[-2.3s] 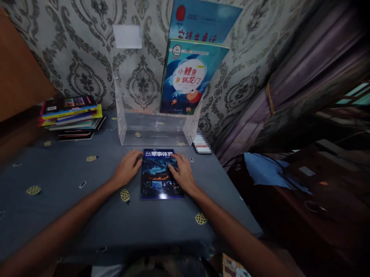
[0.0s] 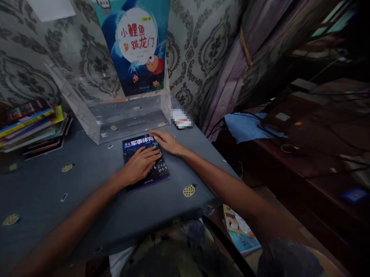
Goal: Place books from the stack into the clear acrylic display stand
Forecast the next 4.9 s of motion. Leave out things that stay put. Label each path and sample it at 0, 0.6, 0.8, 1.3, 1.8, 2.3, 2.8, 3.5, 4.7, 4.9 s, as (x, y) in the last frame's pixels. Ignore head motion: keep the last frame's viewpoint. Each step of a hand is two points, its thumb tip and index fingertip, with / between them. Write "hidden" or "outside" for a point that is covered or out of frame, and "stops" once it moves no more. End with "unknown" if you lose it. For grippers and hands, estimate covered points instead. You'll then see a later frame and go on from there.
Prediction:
dark blue magazine with white title: (145, 161) (145, 161) (145, 161) (145, 161) (145, 161) (143, 160) (127, 167) (126, 161) stops
left hand: (154, 162)/(163, 156) (157, 184)/(171, 179) (153, 187)/(166, 181) (120, 204)/(133, 191) (120, 205)/(133, 192) (123, 203)/(133, 191) (98, 177)/(102, 170) (146, 163)/(143, 161) (143, 159)/(143, 159) (143, 159)/(143, 159)
right hand: (153, 136)/(147, 132) (151, 143)/(146, 135) (150, 146)/(145, 137) (150, 148)/(145, 141) (128, 190)/(117, 185) (135, 144)/(128, 141) (146, 156)/(143, 149) (143, 141)/(137, 139) (152, 131)/(146, 138) (153, 132)/(151, 143)

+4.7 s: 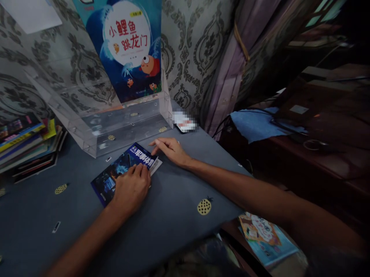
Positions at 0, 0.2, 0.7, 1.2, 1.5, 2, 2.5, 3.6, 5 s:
dark blue magazine with white title: (126, 175) (126, 175) (124, 174) (131, 182) (131, 179) (130, 177) (131, 178) (131, 177) (125, 182)
left hand: (145, 172)/(145, 171) (146, 172)/(145, 171) (144, 173)/(141, 171) (117, 186)/(116, 181) (129, 200)/(124, 187) (136, 211)/(138, 197) (131, 210)/(138, 198) (127, 200)/(130, 189) (140, 185)/(136, 190)
right hand: (153, 140)/(147, 147) (155, 141)/(153, 154) (148, 162)/(153, 164) (150, 164)/(152, 164) (148, 163)/(144, 159) (148, 162)/(141, 156) (142, 175)/(143, 180) (145, 203)/(135, 183) (146, 162)/(146, 163)

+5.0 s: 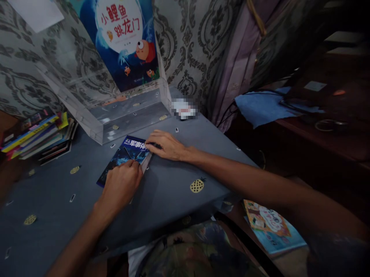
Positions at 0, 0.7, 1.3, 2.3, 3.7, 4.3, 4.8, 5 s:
dark blue magazine with white title: (126, 163) (130, 168) (139, 168) (122, 146) (130, 159) (128, 154) stops
left hand: (139, 166)/(137, 171) (122, 157)/(120, 151) (122, 155)/(122, 152) (98, 145)/(101, 137) (101, 159)/(115, 157) (99, 156)/(113, 154) stops
right hand: (144, 146)/(145, 148) (144, 170)/(142, 160) (148, 154)/(144, 147) (143, 134)/(142, 134) (148, 161)/(138, 156) (145, 157)/(137, 150) (149, 154)/(137, 149) (146, 152)/(137, 149)

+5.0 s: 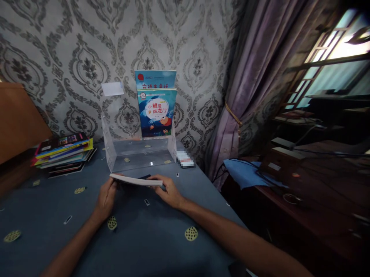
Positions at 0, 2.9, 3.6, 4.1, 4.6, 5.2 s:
dark blue magazine with white title: (137, 182) (147, 166) (154, 121) (158, 121) stops
right hand: (153, 186)/(146, 182) (162, 165)/(163, 171) (170, 123)/(169, 126) (174, 121)/(172, 124) (173, 121)/(173, 124) (174, 123)/(175, 127)

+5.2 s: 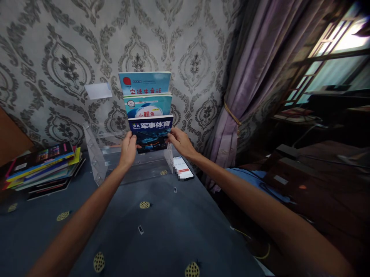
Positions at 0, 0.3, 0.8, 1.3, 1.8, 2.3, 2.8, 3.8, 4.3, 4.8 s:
dark blue magazine with white title: (151, 134) (154, 136) (153, 141) stops
black book with pink trim: (42, 157) (42, 157) (42, 157) (42, 157) (42, 157) (42, 157) (42, 157) (40, 158) (34, 161) (31, 165)
left hand: (137, 133)/(137, 137) (139, 138)/(139, 143) (139, 139)/(137, 141) (139, 141)/(139, 144) (139, 143)/(139, 142) (138, 144)/(137, 143) (117, 168)/(118, 162) (54, 164)/(46, 155) (45, 171)/(43, 164) (29, 174)/(39, 164)
right hand: (168, 134)/(169, 138) (169, 136)/(168, 137) (171, 138)/(169, 134) (171, 139)/(166, 133) (172, 141)/(167, 135) (173, 143)/(170, 138) (160, 182)/(153, 181) (134, 207)/(129, 210) stops

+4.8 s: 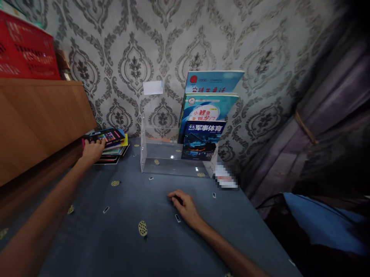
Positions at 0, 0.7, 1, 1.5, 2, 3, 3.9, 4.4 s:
black book with pink trim: (103, 139) (104, 151) (111, 167) (113, 180) (114, 181) (147, 205) (191, 212) (193, 209)
left hand: (100, 146)/(104, 140) (108, 163)/(110, 150) (105, 178)/(114, 166) (96, 192)/(113, 179) (105, 179)/(100, 173) (131, 195)/(132, 183) (173, 197)/(177, 186) (167, 191)/(168, 188)
right hand: (172, 197)/(167, 199) (172, 199)/(166, 200) (172, 200)/(166, 200) (171, 200)/(166, 201) (172, 201)/(166, 200) (181, 193)/(175, 193) (184, 192)/(177, 191) (182, 195)/(176, 192)

